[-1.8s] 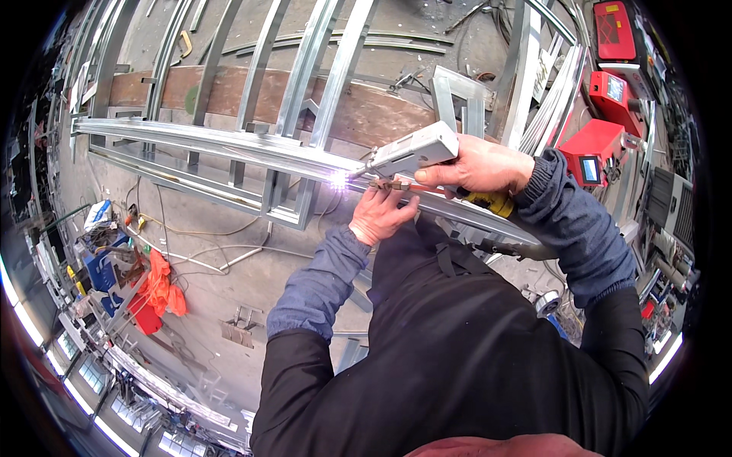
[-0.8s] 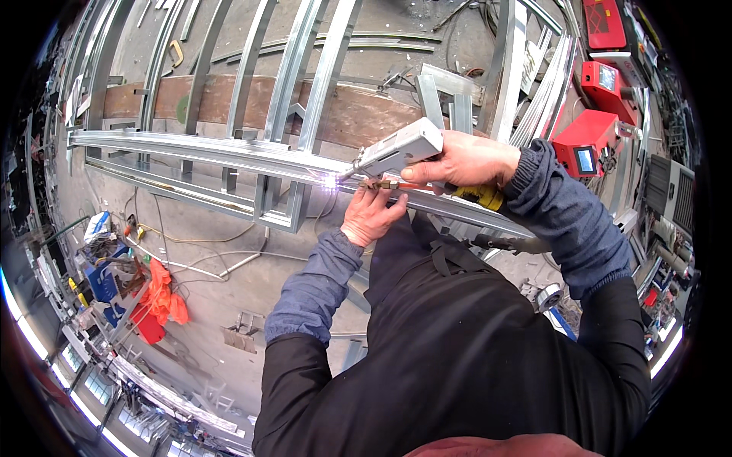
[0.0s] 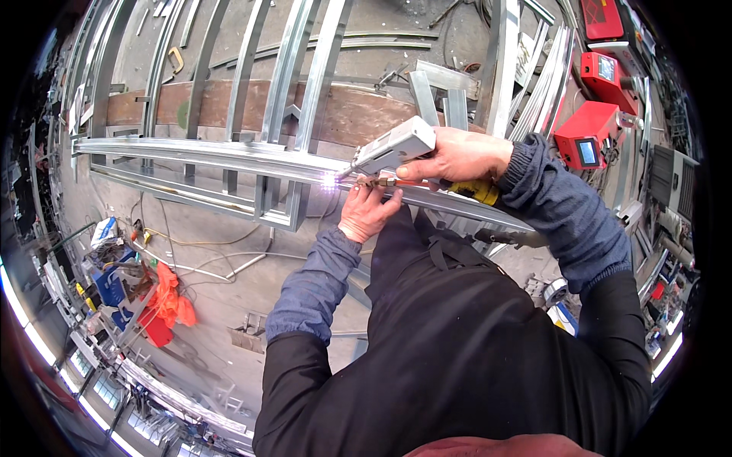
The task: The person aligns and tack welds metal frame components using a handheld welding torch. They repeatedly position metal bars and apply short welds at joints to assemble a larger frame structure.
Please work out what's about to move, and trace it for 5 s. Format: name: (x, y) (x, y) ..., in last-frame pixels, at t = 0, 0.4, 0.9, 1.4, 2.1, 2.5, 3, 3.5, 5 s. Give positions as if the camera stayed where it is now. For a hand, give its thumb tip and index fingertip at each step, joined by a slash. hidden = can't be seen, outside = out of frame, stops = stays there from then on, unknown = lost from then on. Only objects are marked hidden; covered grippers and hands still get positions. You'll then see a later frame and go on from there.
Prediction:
silver handheld welding torch: (395, 147) (561, 149) (510, 244) (375, 242) (358, 241) (357, 239) (355, 240) (358, 242) (550, 279)
left hand: (390, 202)/(399, 191) (391, 199)/(397, 187) (385, 193)/(389, 178) (399, 195)/(402, 170) (403, 196)/(403, 167) (404, 195)/(403, 168) (405, 194)/(402, 168) (403, 196)/(401, 169) (500, 226)/(516, 208)
right hand: (399, 177)/(397, 168) (576, 201)/(531, 168) (507, 281)/(503, 239) (406, 269)/(406, 241) (383, 270)/(390, 245) (381, 268)/(391, 246) (379, 267)/(389, 245) (382, 269)/(392, 246) (545, 301)/(557, 283)

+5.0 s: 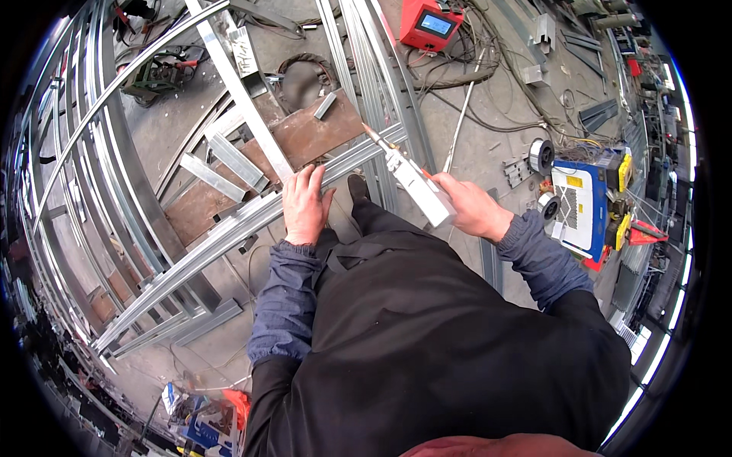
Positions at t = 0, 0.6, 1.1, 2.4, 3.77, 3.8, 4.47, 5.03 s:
left hand: (330, 191)/(321, 166) (320, 192)/(325, 175) (321, 190)/(325, 176) (320, 189)/(323, 176) (347, 176)/(345, 149) stops
right hand: (438, 213)/(432, 184) (448, 210)/(442, 189) (447, 206)/(433, 181) (452, 202)/(442, 181) stops

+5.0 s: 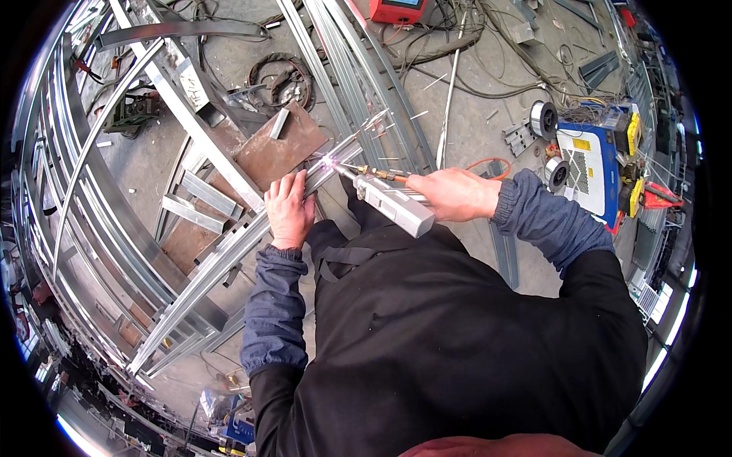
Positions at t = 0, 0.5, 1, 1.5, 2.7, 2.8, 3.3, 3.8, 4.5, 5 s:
silver handheld welding torch: (392, 203) (393, 202) (411, 167) (380, 112) (357, 98) (356, 98) (359, 96) (363, 96) (389, 93) (425, 119)
left hand: (312, 197)/(303, 170) (312, 197)/(303, 170) (314, 197)/(300, 171) (313, 203)/(297, 182) (313, 206)/(300, 189) (313, 206)/(300, 189) (312, 205)/(299, 186) (312, 208)/(299, 190) (313, 206)/(298, 183) (314, 197)/(299, 169)
right hand: (423, 211)/(408, 185) (426, 212)/(415, 188) (433, 191)/(429, 173) (398, 121)/(413, 129) (378, 99)/(396, 99) (376, 100)/(397, 100) (377, 99)/(400, 99) (382, 98)/(402, 99) (410, 94)/(418, 103) (448, 133)/(424, 139)

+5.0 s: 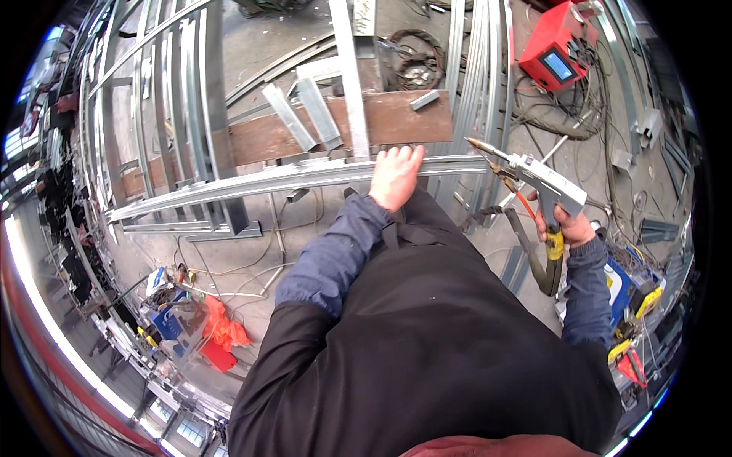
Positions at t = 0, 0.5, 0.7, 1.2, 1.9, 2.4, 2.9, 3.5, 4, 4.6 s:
silver handheld welding torch: (547, 186) (487, 213) (417, 209) (355, 223) (367, 227) (348, 245) (405, 250) (372, 257) (362, 238) (357, 237)
left hand: (412, 177)/(419, 146) (261, 211)/(257, 202) (225, 212)/(213, 195) (223, 195)/(216, 180) (219, 196)/(214, 185) (215, 198)/(211, 186) (213, 197)/(209, 184) (216, 199)/(210, 183) (255, 209)/(245, 184) (292, 189)/(284, 168)
right hand: (560, 210)/(531, 198) (477, 247)/(476, 218) (400, 243)/(412, 214) (340, 254)/(358, 218) (351, 257)/(359, 245) (327, 273)/(344, 250) (372, 264)/(388, 253) (350, 276)/(371, 259) (353, 266)/(364, 238) (367, 260)/(370, 239)

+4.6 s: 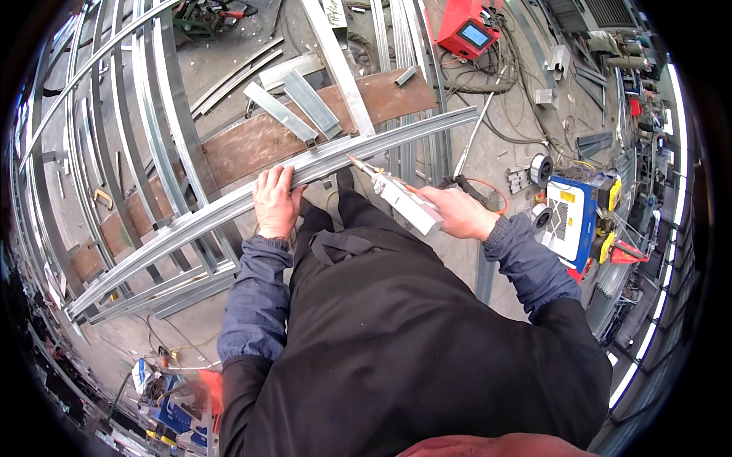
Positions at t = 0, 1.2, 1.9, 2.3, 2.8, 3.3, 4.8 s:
silver handheld welding torch: (406, 202) (389, 206) (390, 206) (392, 205) (394, 205) (395, 205) (418, 169)
right hand: (426, 220)/(419, 199) (408, 217)/(413, 202) (409, 217)/(414, 201) (410, 217)/(416, 200) (411, 216)/(418, 201) (413, 216)/(419, 201) (436, 192)/(425, 183)

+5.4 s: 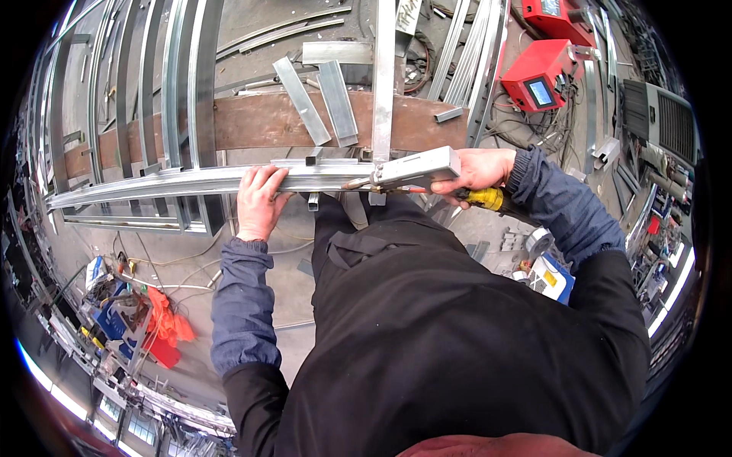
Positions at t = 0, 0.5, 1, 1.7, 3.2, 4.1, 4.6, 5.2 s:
silver handheld welding torch: (417, 170) (416, 155) (413, 155) (410, 155) (428, 165) (426, 160) (423, 156) (420, 158)
right hand: (432, 190)/(427, 193) (431, 170)/(436, 180) (428, 171)/(434, 180) (428, 174)/(417, 182) (447, 184)/(433, 179) (441, 178)/(439, 181) stops

